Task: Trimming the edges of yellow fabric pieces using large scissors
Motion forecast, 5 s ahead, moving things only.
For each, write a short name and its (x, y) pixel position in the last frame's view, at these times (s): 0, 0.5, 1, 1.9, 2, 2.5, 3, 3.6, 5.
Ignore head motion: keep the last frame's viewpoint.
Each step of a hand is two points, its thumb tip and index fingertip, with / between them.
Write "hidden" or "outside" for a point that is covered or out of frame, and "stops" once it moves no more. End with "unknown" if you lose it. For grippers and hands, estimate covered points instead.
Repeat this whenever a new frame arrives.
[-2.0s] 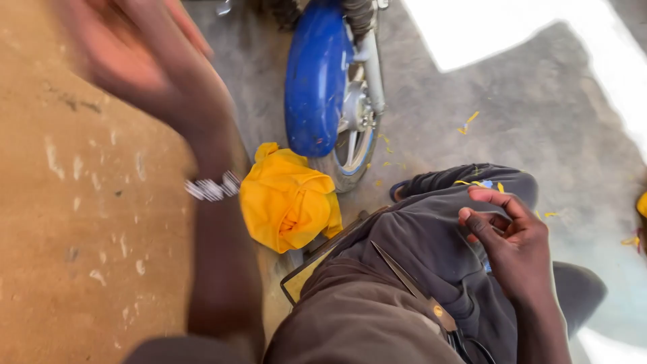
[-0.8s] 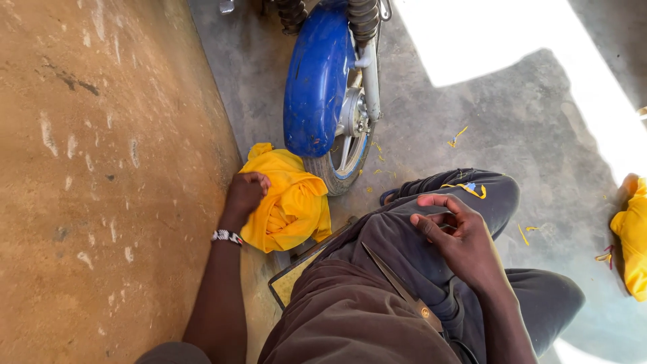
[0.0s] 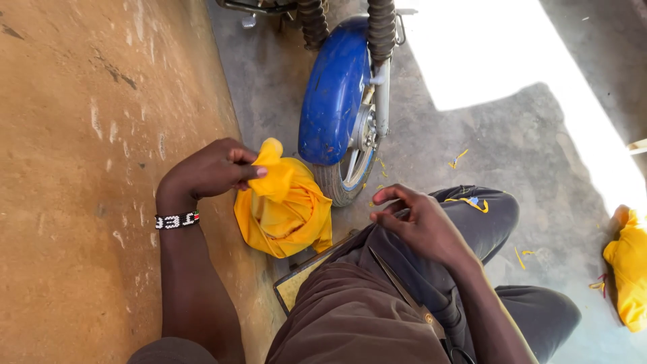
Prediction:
yellow fabric piece: (275, 184) (395, 148) (571, 224) (635, 356) (622, 332) outside outside (521, 285) (522, 297)
large black-handled scissors: (428, 317) (428, 317) (428, 317) (428, 317) (428, 317) (428, 317) (428, 317) (428, 317) (579, 343)
left hand: (260, 176)/(261, 180) (393, 105)/(398, 101) (538, 205)/(546, 210) outside outside (643, 206)/outside (541, 258)/(542, 265) (465, 241)/(455, 227) (502, 247)/(499, 245)
right hand: (377, 220)/(376, 203) (407, 168)/(407, 169) (596, 271)/(615, 218) outside (607, 327)/(637, 328) outside unknown

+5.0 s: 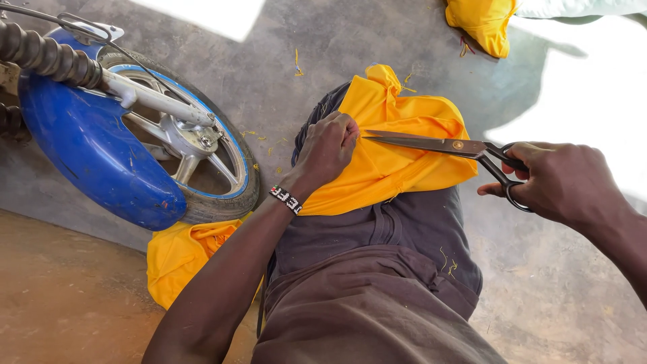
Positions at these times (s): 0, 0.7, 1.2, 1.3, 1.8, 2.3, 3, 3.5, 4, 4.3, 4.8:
yellow fabric piece: (399, 157) (396, 156) (398, 158) (396, 158) (394, 159) (392, 160) (376, 153) (386, 152) (394, 158) (400, 163) (398, 162)
large black-handled scissors: (458, 146) (456, 148) (444, 149) (454, 147) (456, 151) (438, 151) (447, 93) (486, 87) (473, 162) (473, 155) (467, 164)
left hand: (353, 136)/(350, 138) (342, 136)/(345, 136) (343, 137)/(346, 136) (342, 140)/(347, 135) (341, 138)/(345, 138) (329, 140)/(332, 138) (251, 117)/(252, 113) (304, 180)/(298, 170) (296, 158)/(289, 132) (358, 163)/(367, 147) (351, 150)/(352, 151)
right hand: (484, 197)/(526, 179) (480, 197)/(521, 190) (482, 188)/(496, 183) (484, 191)/(508, 185) (479, 199)/(510, 188) (467, 196)/(501, 186) (442, 152)/(481, 145) (489, 151)/(496, 138) (474, 206)/(489, 197) (473, 210)/(494, 201) (482, 216)/(509, 209)

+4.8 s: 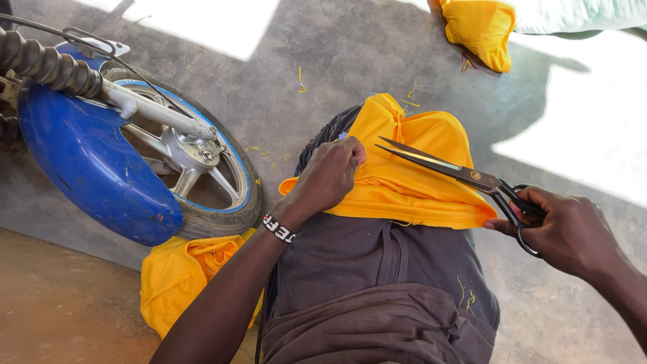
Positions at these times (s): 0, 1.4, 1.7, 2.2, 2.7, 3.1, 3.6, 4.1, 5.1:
yellow fabric piece: (404, 174) (407, 163) (407, 162) (400, 161) (398, 164) (399, 162) (398, 163) (381, 179) (442, 148)
large black-handled scissors: (475, 176) (459, 184) (457, 185) (462, 185) (450, 186) (428, 181) (422, 182) (409, 146) (623, 105)
left hand: (357, 161)/(357, 163) (354, 169)/(358, 163) (351, 168)/(355, 163) (343, 175)/(346, 167) (337, 164)/(341, 162) (339, 169)/(345, 163) (336, 169)/(342, 166) (269, 148)/(238, 123) (327, 118)/(335, 92)
right hand: (492, 229)/(520, 222) (494, 232)/(524, 224) (506, 229)/(519, 219) (487, 237)/(521, 223) (476, 237)/(505, 221) (453, 228)/(491, 214) (444, 236)/(485, 218) (422, 206)/(449, 195) (574, 171)/(602, 164)

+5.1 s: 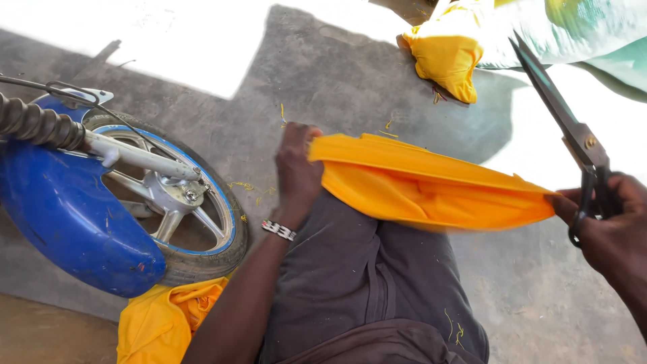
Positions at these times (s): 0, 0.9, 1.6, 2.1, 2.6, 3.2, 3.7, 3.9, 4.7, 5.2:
yellow fabric piece: (425, 185) (380, 181) (381, 176) (383, 177) (383, 178) (379, 178) (377, 180) (377, 182) (379, 186) (380, 186)
large black-handled scissors: (586, 144) (455, 203) (474, 247) (469, 243) (463, 246) (453, 242) (449, 245) (442, 241) (430, 235) (424, 235)
left hand: (312, 158)/(319, 134) (427, 239)/(424, 233) (417, 239)/(405, 215) (421, 236)/(407, 213) (408, 235)/(399, 218) (410, 238)/(395, 214) (389, 231)/(380, 202) (392, 235)/(378, 202) (379, 232)/(369, 200) (377, 234)/(364, 206)
right hand: (550, 205)/(574, 197) (447, 266)/(455, 261) (488, 315)/(523, 305) (483, 310)/(521, 301) (472, 323)/(514, 298) (460, 315)/(504, 297) (457, 317)/(495, 298) (446, 317)/(487, 293) (437, 305)/(478, 291) (428, 312)/(467, 287)

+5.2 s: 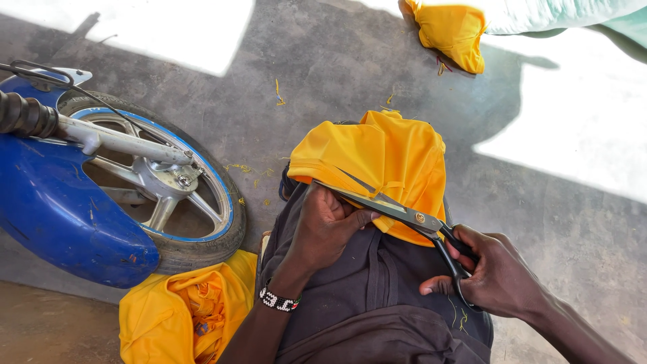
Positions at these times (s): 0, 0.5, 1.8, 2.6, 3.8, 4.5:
yellow fabric piece: (374, 167) (378, 169) (386, 170) (387, 173) (387, 180) (377, 186)
large black-handled scissors: (420, 217) (420, 224) (410, 213) (416, 222) (427, 234) (420, 209)
left hand: (371, 217)/(358, 188) (361, 214)/(352, 190) (377, 228)/(361, 196) (375, 228)/(362, 203) (323, 201)/(319, 189) (296, 197)/(300, 197)
right hand: (422, 295)/(463, 269) (421, 300)/(460, 273) (418, 285)/(452, 269) (423, 283)/(456, 278) (452, 291)/(472, 289) (448, 272)/(497, 248)

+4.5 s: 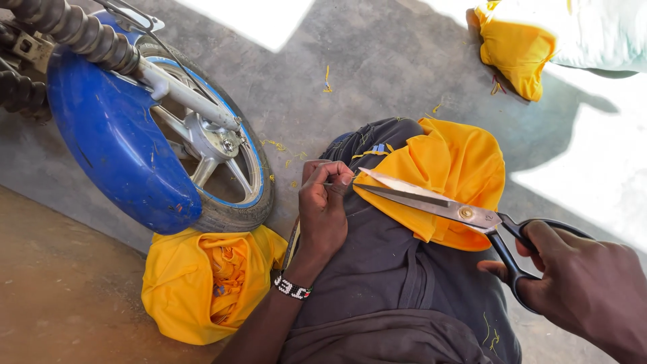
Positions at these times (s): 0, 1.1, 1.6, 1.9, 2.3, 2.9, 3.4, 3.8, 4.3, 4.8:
yellow fabric piece: (435, 180) (447, 175) (518, 193) (513, 174) (432, 182) (434, 166) stops
large black-handled scissors: (465, 213) (463, 102) outside outside (516, 206) (503, 206) (529, 267) (513, 255) (513, 259) (502, 251)
left hand: (350, 177)/(353, 178) (425, 168)/(438, 153) (403, 125)/(413, 111) (446, 65)/(454, 52) (391, 140)/(397, 133) (481, 222)/(471, 201) (475, 228)/(464, 181) (470, 234)/(462, 197) (472, 234)/(461, 189) (473, 235)/(467, 209)
right hand: (485, 279)/(540, 265) (431, 191)/(460, 182) outside (600, 278)/(629, 278) (483, 261)/(499, 265) (489, 274)/(501, 265) (516, 337)/(547, 331) (501, 324)/(536, 313) (499, 328)/(541, 323) (489, 327)/(532, 313)

